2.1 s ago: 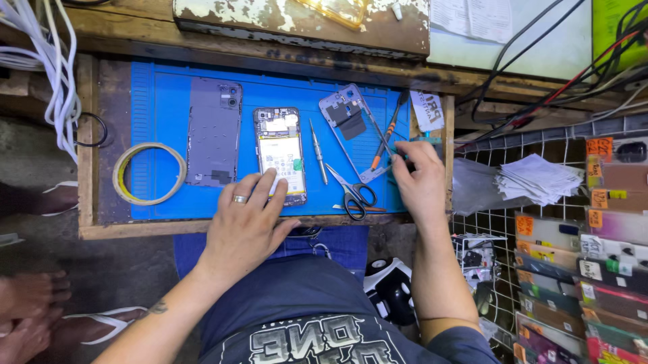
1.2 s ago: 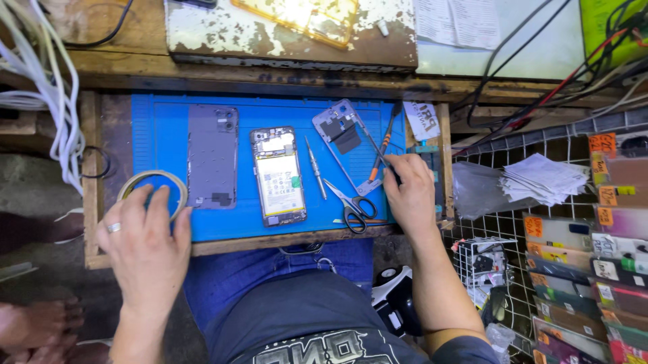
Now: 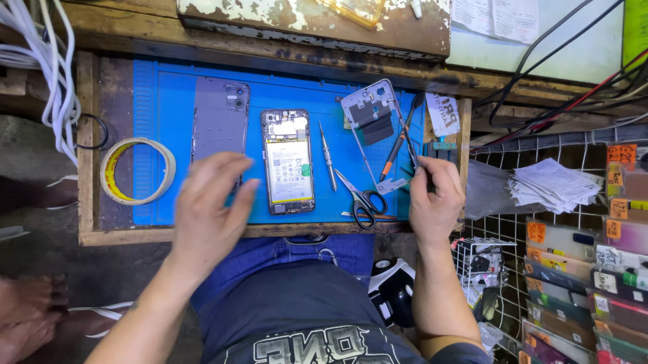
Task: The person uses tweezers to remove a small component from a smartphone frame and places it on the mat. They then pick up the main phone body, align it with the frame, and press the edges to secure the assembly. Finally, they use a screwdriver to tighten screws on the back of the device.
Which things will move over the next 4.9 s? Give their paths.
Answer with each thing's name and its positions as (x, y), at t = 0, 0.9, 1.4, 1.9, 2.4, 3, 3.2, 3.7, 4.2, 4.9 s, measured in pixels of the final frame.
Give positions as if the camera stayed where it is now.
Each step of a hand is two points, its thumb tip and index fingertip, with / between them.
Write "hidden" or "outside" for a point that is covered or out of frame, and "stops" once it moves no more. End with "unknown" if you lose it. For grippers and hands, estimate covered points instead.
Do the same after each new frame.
hollow smartphone frame with black patch: (379, 135) (343, 143) (350, 143) (355, 148) (353, 151) (351, 151) (351, 150) (356, 151) (359, 158) (313, 144)
black tweezers: (413, 156) (418, 177) stops
left hand: (254, 183)/(247, 164) (325, 145)/(324, 132) (332, 151)/(336, 138) (337, 157)/(338, 146) (335, 153)/(337, 141) (329, 149)/(334, 138) (329, 148)/(332, 137) (342, 155)/(344, 141) (361, 160)/(354, 82) (304, 133)/(319, 69)
right hand: (421, 169)/(421, 159) (382, 175)/(384, 164) (332, 147)/(332, 135) (343, 149)/(349, 142) (354, 139)/(360, 132) (447, 147)/(448, 150) (484, 167)/(474, 179) (411, 150)/(413, 136) (374, 139)/(369, 118) (436, 178)/(437, 171)

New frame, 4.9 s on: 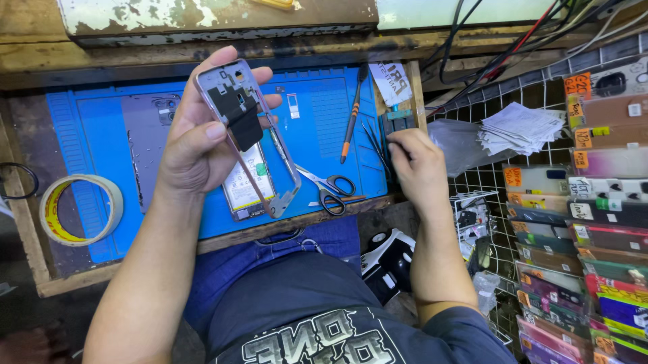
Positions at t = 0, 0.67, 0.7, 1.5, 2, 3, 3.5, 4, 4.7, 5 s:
hollow smartphone frame with black patch: (248, 136) (266, 162) (266, 163) (270, 171) (270, 174) (272, 177) (274, 177) (274, 179) stops
black tweezers: (378, 151) (376, 138) (375, 137) (316, 125) (316, 127) (317, 129) (318, 129) (318, 130) stops
left hand: (221, 128)/(228, 54) (238, 151)/(266, 77) (240, 153)/(268, 79) (246, 165)/(279, 91) (243, 168)/(285, 98) (250, 171)/(289, 101) (249, 173)/(287, 101) (250, 174)/(289, 104) (257, 176)/(293, 108) (259, 177)/(295, 111)
right hand: (393, 144)/(392, 136) (373, 137)/(373, 119) (372, 137)/(372, 119) (322, 135)/(304, 118) (325, 133)/(303, 119) (328, 133)/(309, 122) (330, 136)/(305, 121) (331, 139)/(306, 121) (334, 143)/(308, 127) (335, 145)/(309, 130)

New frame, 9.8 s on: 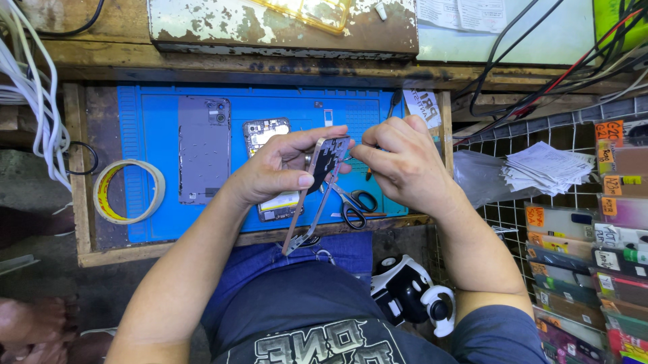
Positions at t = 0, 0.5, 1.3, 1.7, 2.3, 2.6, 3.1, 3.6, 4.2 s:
black tweezers: (361, 156) (361, 159) (362, 153) (363, 154) (361, 157) (361, 159) (359, 163) (380, 155) (401, 152)
left hand: (308, 181)/(342, 131) (308, 180)/(341, 129) (306, 178)/(340, 126) (306, 179)/(340, 129) (307, 179)/(342, 130) (304, 181)/(343, 131) (306, 181)/(344, 129) (298, 166)/(332, 114) (307, 165)/(332, 116)
right hand: (374, 167)/(355, 154) (373, 167)/(355, 156) (372, 163)/(352, 146) (372, 163)/(352, 149) (372, 167)/(353, 153) (372, 166)/(353, 154) (369, 172)/(351, 160) (385, 160)/(376, 145) (389, 149)/(386, 143)

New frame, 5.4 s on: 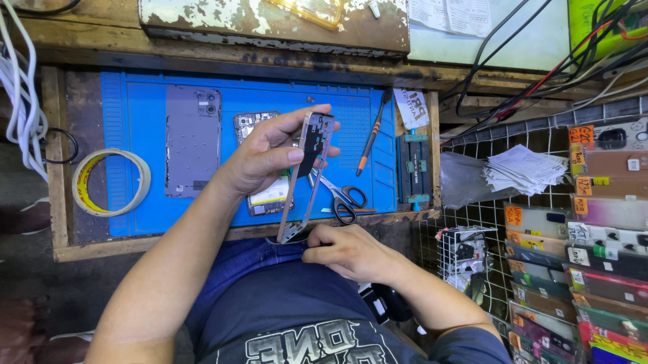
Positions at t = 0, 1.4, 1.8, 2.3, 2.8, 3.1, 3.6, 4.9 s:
black tweezers: (322, 246) (349, 165) (347, 164) (353, 173) (353, 174) (353, 177) (345, 186) (379, 164)
left hand: (298, 153)/(325, 107) (297, 159)/(329, 107) (301, 159)/(329, 109) (297, 162)/(332, 116) (299, 163)/(334, 117) (298, 163)/(332, 117) (298, 160)/(330, 110) (299, 150)/(328, 105)
right hand: (318, 262)/(306, 259) (344, 166)/(339, 156) (341, 166)/(337, 158) (340, 168)/(338, 160) (340, 170)/(339, 165) (340, 173)/(337, 167) (338, 182)/(335, 176) (376, 161)/(371, 155)

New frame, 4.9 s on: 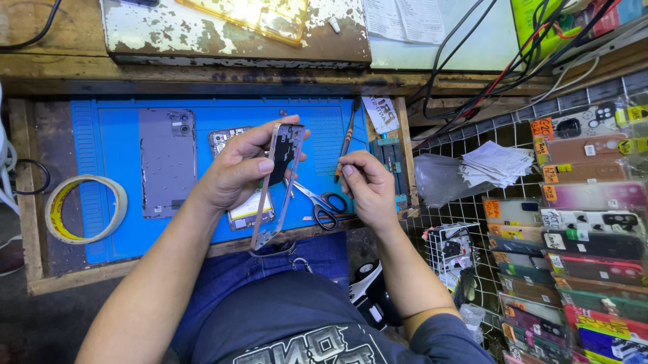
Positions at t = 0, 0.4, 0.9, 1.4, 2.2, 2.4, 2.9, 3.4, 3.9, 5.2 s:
hollow smartphone frame with black patch: (277, 184) (277, 184) (275, 180) (270, 173) (202, 174) (206, 190) (196, 207) (192, 209) (193, 207) (184, 206)
black tweezers: (350, 171) (371, 171) (374, 161) (377, 151) (334, 150) stops
left hand: (268, 163)/(294, 119) (268, 162)/(294, 120) (259, 162)/(288, 116) (249, 152)/(279, 105) (180, 148)/(184, 115) (189, 161)/(187, 122) (175, 187)/(171, 145) (170, 186)/(163, 145) (172, 184)/(164, 144) (155, 187)/(157, 140)
right hand: (347, 168)/(340, 163) (376, 166)/(370, 163) (449, 163)/(450, 164) (384, 155)/(392, 123) (286, 190)/(287, 171) (267, 193)/(265, 173) (272, 143)/(270, 133) (256, 134)/(256, 129) (260, 128)/(263, 126) (275, 216)/(275, 201)

